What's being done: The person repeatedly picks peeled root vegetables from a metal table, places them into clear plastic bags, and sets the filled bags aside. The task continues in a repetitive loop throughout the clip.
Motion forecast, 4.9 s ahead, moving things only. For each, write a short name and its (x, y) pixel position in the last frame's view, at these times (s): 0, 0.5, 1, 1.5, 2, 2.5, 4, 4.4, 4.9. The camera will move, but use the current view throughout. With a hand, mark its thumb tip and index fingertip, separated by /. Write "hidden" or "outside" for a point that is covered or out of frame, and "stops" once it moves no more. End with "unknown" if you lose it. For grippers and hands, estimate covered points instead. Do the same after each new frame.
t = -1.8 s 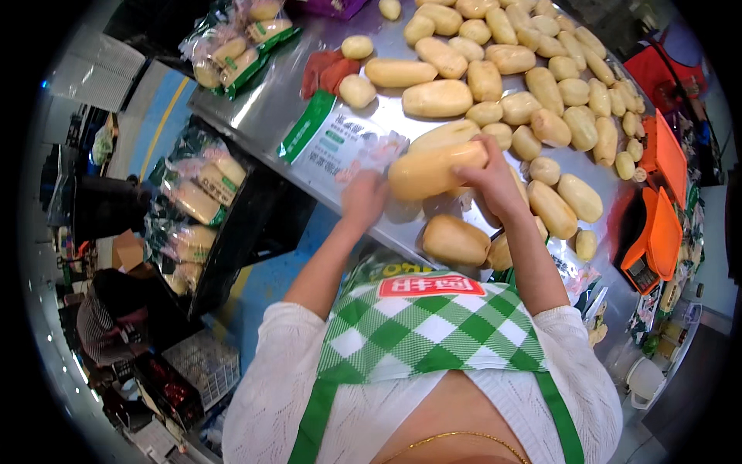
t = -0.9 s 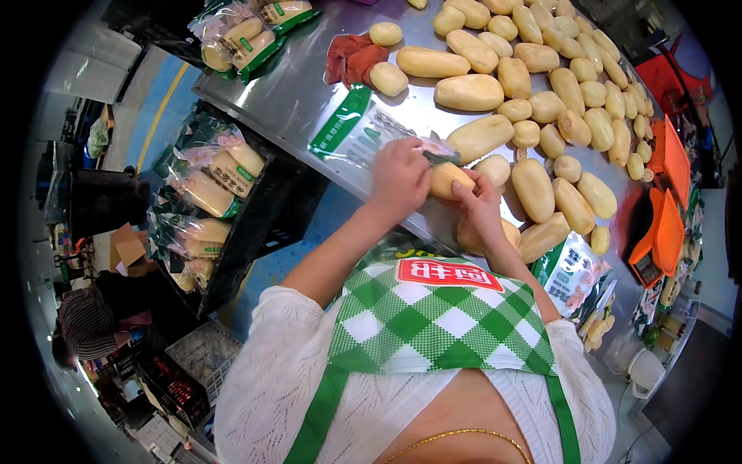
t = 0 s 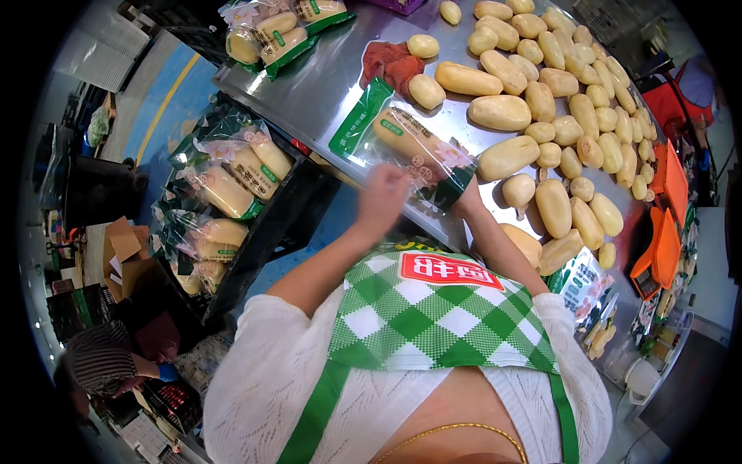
clear plastic bag with green print: (403, 148) (400, 140) (394, 141) (391, 142) (395, 148) (388, 160) (364, 163) stops
long peeled lotus root: (408, 138) (402, 135) (398, 125) (394, 126) (396, 131) (389, 133) (361, 147) stops
slim peeled lotus root: hidden hidden hidden (627, 166) (627, 166) (627, 166) (621, 125) (620, 127) (623, 142)
left hand: (420, 183)/(414, 182) (419, 179)/(423, 190) (414, 180)/(417, 193) (400, 175)/(403, 185) (399, 172)/(401, 180) (381, 188)/(383, 198) (396, 232)/(380, 224) stops
right hand: (444, 157)/(436, 146) (437, 176)/(434, 170) (409, 153)/(404, 151) (451, 186)/(452, 184) (523, 187)/(527, 177) (600, 223)/(603, 216) (617, 137)/(630, 131) (612, 137)/(625, 128) (616, 163)/(627, 149)

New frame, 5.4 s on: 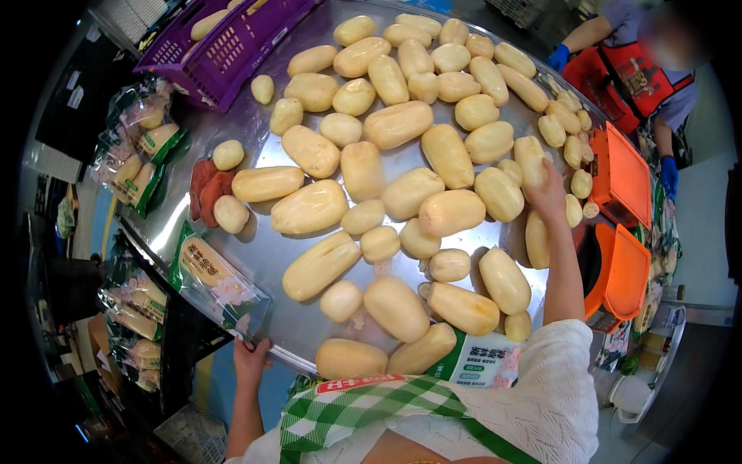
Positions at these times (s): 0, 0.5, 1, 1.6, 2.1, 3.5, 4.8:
thick peeled lotus root: (351, 360) (351, 360) (351, 360) (351, 360) (351, 360) (357, 354) (368, 205)
oval peeled lotus root: (395, 307) (395, 307) (395, 307) (395, 307) (395, 307) (389, 298) (510, 239)
pinkish peeled lotus root: (452, 212) (452, 212) (452, 212) (467, 221) (466, 210) stops
left hand: (267, 344)/(255, 338) (268, 343)/(257, 335) (266, 340)/(257, 339) (265, 339)/(255, 338) (264, 338)/(252, 340) (350, 358)/(329, 326) (334, 243)/(351, 236)
right hand: (530, 188)/(545, 161) (432, 123)/(433, 99) (422, 147)/(422, 129) (473, 242)/(485, 201) (528, 184)/(535, 171) (388, 319)/(384, 279) (429, 360)/(449, 324)

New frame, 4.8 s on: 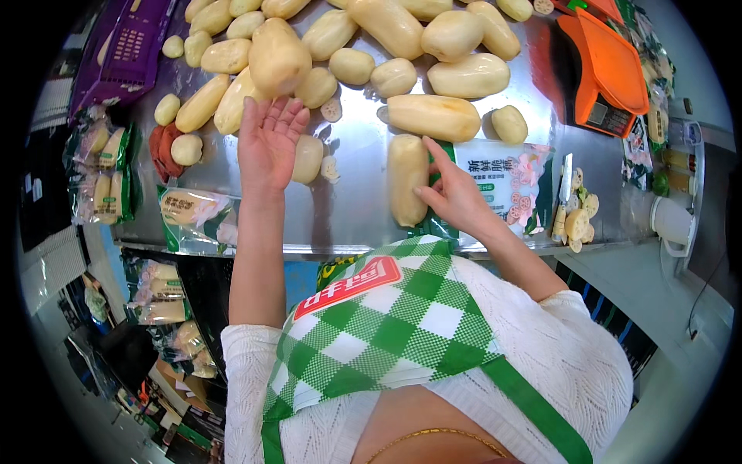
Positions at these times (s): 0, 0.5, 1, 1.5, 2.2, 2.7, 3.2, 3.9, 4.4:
long pale peeled lotus root: (407, 179) (356, 164) (341, 151) (323, 163) (326, 179) (337, 181) (270, 206) (208, 227) (199, 229)
left hand: (259, 103)/(281, 96) (363, 162)/(355, 143) (310, 159)/(323, 129) (277, 174)/(293, 145) (283, 204)/(279, 154) (307, 200)/(288, 179) (234, 231)/(222, 230) (238, 240)/(234, 234) (230, 239)/(221, 228)
right hand: (422, 191)/(428, 145) (407, 161)/(397, 141) (380, 186)/(370, 150) (364, 189)/(353, 150) (370, 205)/(356, 147) (372, 203)/(361, 164) (282, 210)/(279, 204) (244, 220)/(226, 204) (225, 219)/(214, 203)

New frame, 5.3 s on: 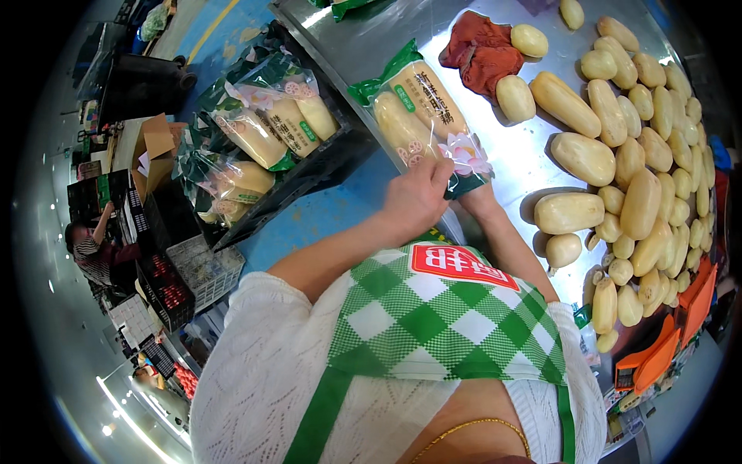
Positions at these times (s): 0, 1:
clear plastic bag with green print: (423, 122) (430, 105)
long peeled lotus root: (434, 102) (449, 94)
long pale peeled lotus root: (405, 130) (415, 115)
left hand: (447, 196)/(446, 168) (464, 182)/(470, 165)

